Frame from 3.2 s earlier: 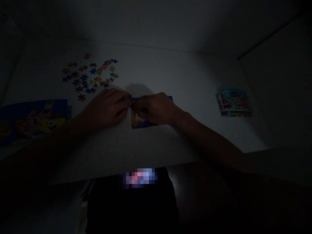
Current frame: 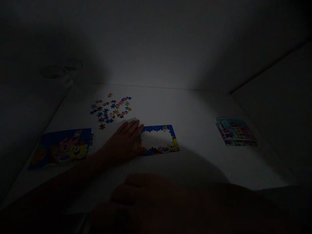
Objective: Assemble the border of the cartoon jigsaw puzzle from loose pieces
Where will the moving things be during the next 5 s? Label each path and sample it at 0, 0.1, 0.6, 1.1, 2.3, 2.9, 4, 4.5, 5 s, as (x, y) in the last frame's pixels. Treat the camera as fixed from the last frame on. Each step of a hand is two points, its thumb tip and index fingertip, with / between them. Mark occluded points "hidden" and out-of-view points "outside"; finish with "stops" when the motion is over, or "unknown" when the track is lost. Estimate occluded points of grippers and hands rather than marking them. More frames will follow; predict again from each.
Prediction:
left hand: (145, 148)/(144, 128) (140, 139)/(141, 127) (116, 117)/(113, 112) (113, 116)/(111, 114) (114, 118)/(111, 118) (119, 120)/(117, 120) (121, 124)/(123, 120) (114, 118)/(116, 113) (128, 123)/(128, 120)

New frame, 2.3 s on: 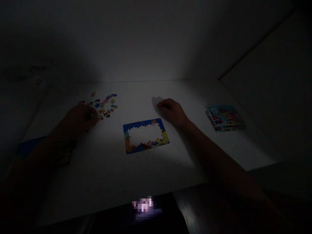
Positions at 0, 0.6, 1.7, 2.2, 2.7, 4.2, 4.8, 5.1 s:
left hand: (98, 118)/(95, 118) (103, 119)/(103, 119) (106, 123)/(109, 119) (98, 118)/(100, 113) (114, 122)/(114, 118) (107, 124)/(111, 115) (112, 124)/(113, 118) (111, 123)/(114, 120)

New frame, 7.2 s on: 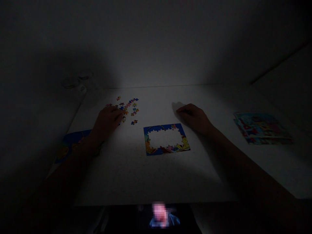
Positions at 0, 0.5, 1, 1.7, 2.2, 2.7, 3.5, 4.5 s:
left hand: (122, 115)/(125, 114) (125, 120)/(124, 118) (129, 120)/(122, 117) (123, 121)/(123, 119) (125, 120)/(122, 120) (125, 121)/(123, 119) (121, 118)/(122, 114) (125, 121)/(125, 122)

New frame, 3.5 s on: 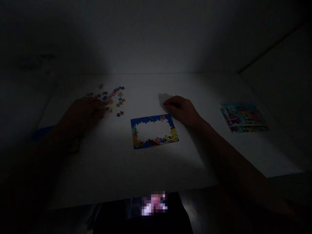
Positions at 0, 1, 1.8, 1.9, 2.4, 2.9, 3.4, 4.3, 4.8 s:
yellow and white jigsaw piece: (110, 110) (112, 112) (111, 113) (111, 113) (111, 113) (111, 113) (148, 114) (171, 131) (170, 133)
left hand: (104, 108)/(106, 105) (109, 112)/(110, 113) (103, 112)/(105, 106) (97, 107)/(101, 104) (95, 104)/(102, 102) (110, 115)/(110, 116) (144, 116)/(140, 116) (163, 145)/(168, 140) (161, 145)/(167, 139)
right hand: (167, 107)/(164, 106) (167, 107)/(164, 106) (166, 106)/(164, 106) (166, 106)/(163, 107) (167, 105)/(163, 107) (167, 106)/(163, 106) (158, 112)/(156, 112) (172, 131)/(169, 130) (171, 133)/(169, 133)

